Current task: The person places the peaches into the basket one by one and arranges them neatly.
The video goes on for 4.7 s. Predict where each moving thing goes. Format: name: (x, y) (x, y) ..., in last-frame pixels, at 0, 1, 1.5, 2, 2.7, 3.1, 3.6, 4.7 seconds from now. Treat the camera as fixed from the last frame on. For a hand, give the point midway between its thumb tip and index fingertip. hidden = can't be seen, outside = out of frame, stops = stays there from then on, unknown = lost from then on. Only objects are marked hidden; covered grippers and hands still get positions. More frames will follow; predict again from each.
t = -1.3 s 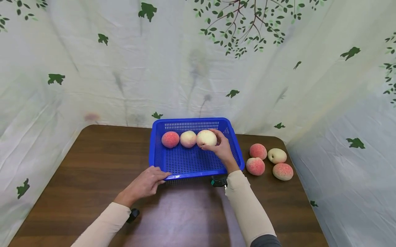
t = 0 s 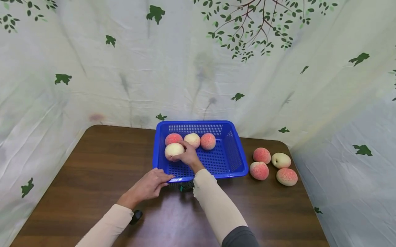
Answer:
right hand: (167, 151) (167, 153) (169, 153) (181, 147) (208, 148) (221, 149) (249, 154) (248, 167)

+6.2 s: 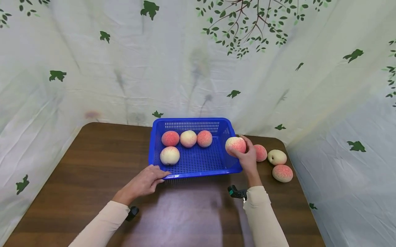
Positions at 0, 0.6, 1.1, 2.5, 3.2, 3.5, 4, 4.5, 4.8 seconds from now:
pink and cream peach: (235, 146) (216, 144) (204, 143) (188, 153) stops
right hand: (229, 141) (209, 139) (198, 139) (180, 149) (182, 150) (182, 149) (195, 144) (216, 142) (233, 141)

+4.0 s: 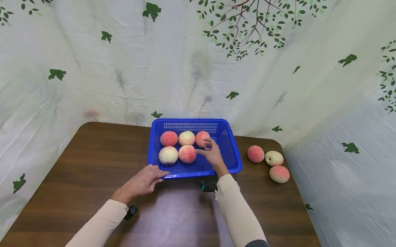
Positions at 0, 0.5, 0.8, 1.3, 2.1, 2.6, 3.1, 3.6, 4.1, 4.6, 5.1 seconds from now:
pink peach: (256, 154) (256, 154) (256, 154) (256, 154) (253, 153) (252, 153) (254, 149) (249, 143) (240, 142) (225, 142) (209, 147)
right hand: (194, 144) (214, 143) (232, 141) (255, 145) (247, 150) (248, 150) (249, 146) (244, 139) (234, 140) (217, 139) (202, 145)

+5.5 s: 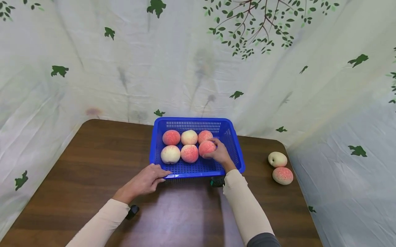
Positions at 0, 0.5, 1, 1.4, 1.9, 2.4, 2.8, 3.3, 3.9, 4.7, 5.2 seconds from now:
pink and cream peach: (283, 176) (283, 176) (283, 176) (283, 176) (283, 176) (283, 176) (283, 176) (283, 176) (283, 175) (285, 176) (277, 168)
right hand: (200, 148) (200, 150) (200, 150) (202, 147) (222, 138) (245, 142) (267, 149) (280, 164) (278, 172) (280, 172) (271, 165)

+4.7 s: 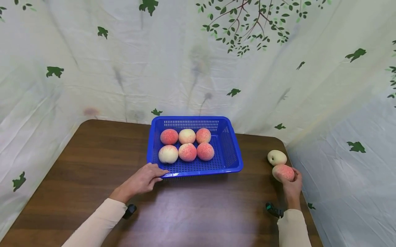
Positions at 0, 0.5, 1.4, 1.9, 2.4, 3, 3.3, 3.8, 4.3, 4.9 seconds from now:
pink and cream peach: (283, 174) (274, 166) (237, 151) (213, 152) (192, 156) (178, 162) stops
right hand: (279, 170) (270, 162) (232, 148) (206, 148) (185, 153) (170, 161) stops

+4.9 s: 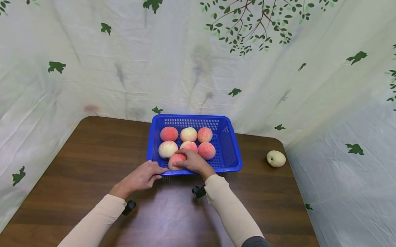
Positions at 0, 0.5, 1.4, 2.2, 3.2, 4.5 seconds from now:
pale yellow peach: (276, 158) (276, 158) (276, 158) (276, 158) (276, 158) (267, 156)
right hand: (168, 159) (169, 160) (171, 159) (243, 146) (271, 157) (263, 155)

